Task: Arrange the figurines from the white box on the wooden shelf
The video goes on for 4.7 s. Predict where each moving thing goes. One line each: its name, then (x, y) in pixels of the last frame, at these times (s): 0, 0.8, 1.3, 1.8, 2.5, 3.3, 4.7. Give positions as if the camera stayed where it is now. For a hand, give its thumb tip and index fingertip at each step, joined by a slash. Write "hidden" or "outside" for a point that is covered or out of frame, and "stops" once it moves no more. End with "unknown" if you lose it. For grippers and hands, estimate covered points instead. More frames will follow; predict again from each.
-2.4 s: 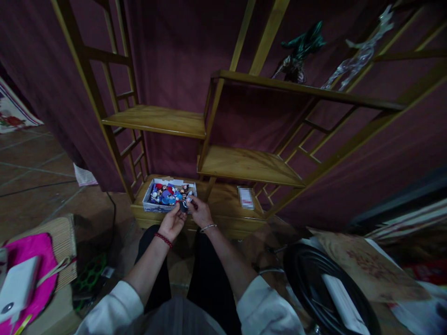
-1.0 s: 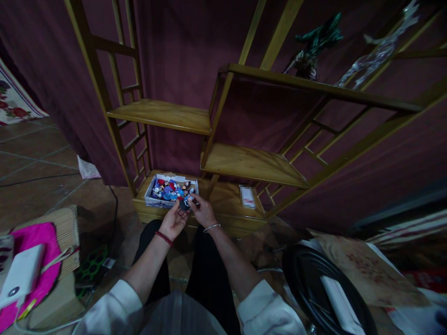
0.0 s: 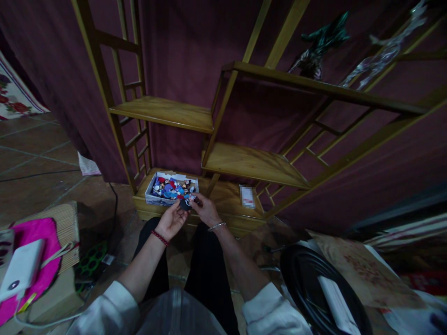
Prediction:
small white figurine on a dark round base: (187, 202) (186, 202) (185, 203) (185, 205) (186, 210) (186, 213) (189, 217)
left hand: (180, 201)/(185, 201) (178, 202)/(182, 201) (178, 202)/(183, 202) (178, 203)/(185, 203) (180, 208)/(186, 208) (180, 209)/(188, 210) (182, 213)/(189, 215)
right hand: (190, 202)/(189, 195) (189, 202)/(188, 194) (188, 203)/(187, 195) (188, 206)/(185, 198) (188, 211)/(184, 203) (189, 214)/(185, 205) (190, 217)/(186, 209)

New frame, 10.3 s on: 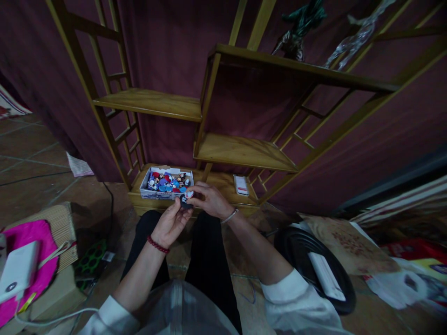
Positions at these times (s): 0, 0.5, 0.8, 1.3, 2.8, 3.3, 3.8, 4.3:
left hand: (179, 198)/(186, 198) (181, 199)/(187, 198) (182, 199)/(188, 199) (183, 200)/(188, 199) (185, 202)/(190, 202) (185, 201)/(190, 200) (185, 199)/(191, 199) (189, 197)/(194, 197)
right hand: (187, 201)/(185, 194) (189, 200)/(186, 193) (191, 200)/(186, 193) (190, 201)/(189, 195) (192, 203)/(188, 196) (193, 202)/(188, 194) (193, 200)/(190, 194) (197, 198)/(194, 190)

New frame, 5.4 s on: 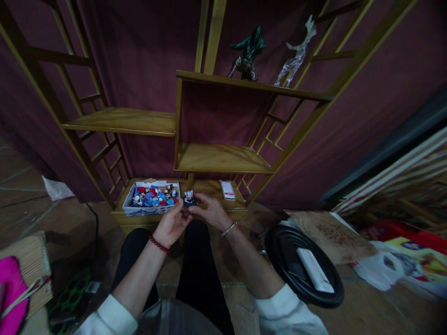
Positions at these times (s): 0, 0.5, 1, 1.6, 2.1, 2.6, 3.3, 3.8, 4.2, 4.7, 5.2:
small white figurine on a dark round base: (189, 199) (197, 191) (200, 181) (201, 177) (201, 171) (200, 174) (194, 180) (185, 186) (185, 188) (186, 187) (195, 173)
left hand: (183, 200)/(186, 201) (191, 191)/(193, 191) (197, 181)/(194, 184) (197, 179)/(196, 178) (199, 178)/(201, 173) (198, 181)/(200, 175) (193, 187)/(194, 183) (184, 194)/(186, 189) (184, 197)/(186, 192) (185, 195)/(187, 190) (193, 180)/(197, 175)
right hand: (189, 209)/(188, 196) (196, 199)/(195, 187) (199, 190)/(200, 179) (199, 184)/(201, 174) (200, 179)/(201, 170) (198, 180)/(200, 172) (190, 187)/(194, 179) (181, 193)/(185, 184) (181, 195)/(185, 187) (183, 194)/(187, 185) (191, 179)/(195, 170)

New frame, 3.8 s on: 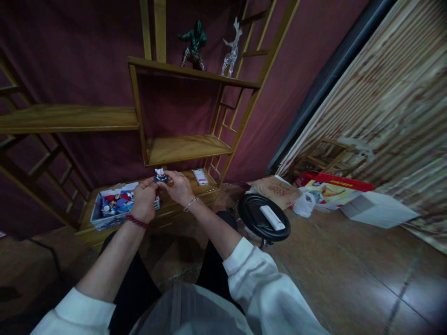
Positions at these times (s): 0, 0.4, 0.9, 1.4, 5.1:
small white figurine on a dark round base: (161, 176) (161, 178) (162, 177) (168, 162) (165, 147)
left hand: (162, 183)/(163, 178) (162, 186)/(163, 181) (163, 184)/(163, 180) (168, 168)/(170, 163) unknown
right hand: (158, 184)/(161, 175) (158, 186)/(161, 177) (160, 184)/(162, 175) (166, 168)/(168, 159) (163, 150)/(164, 147)

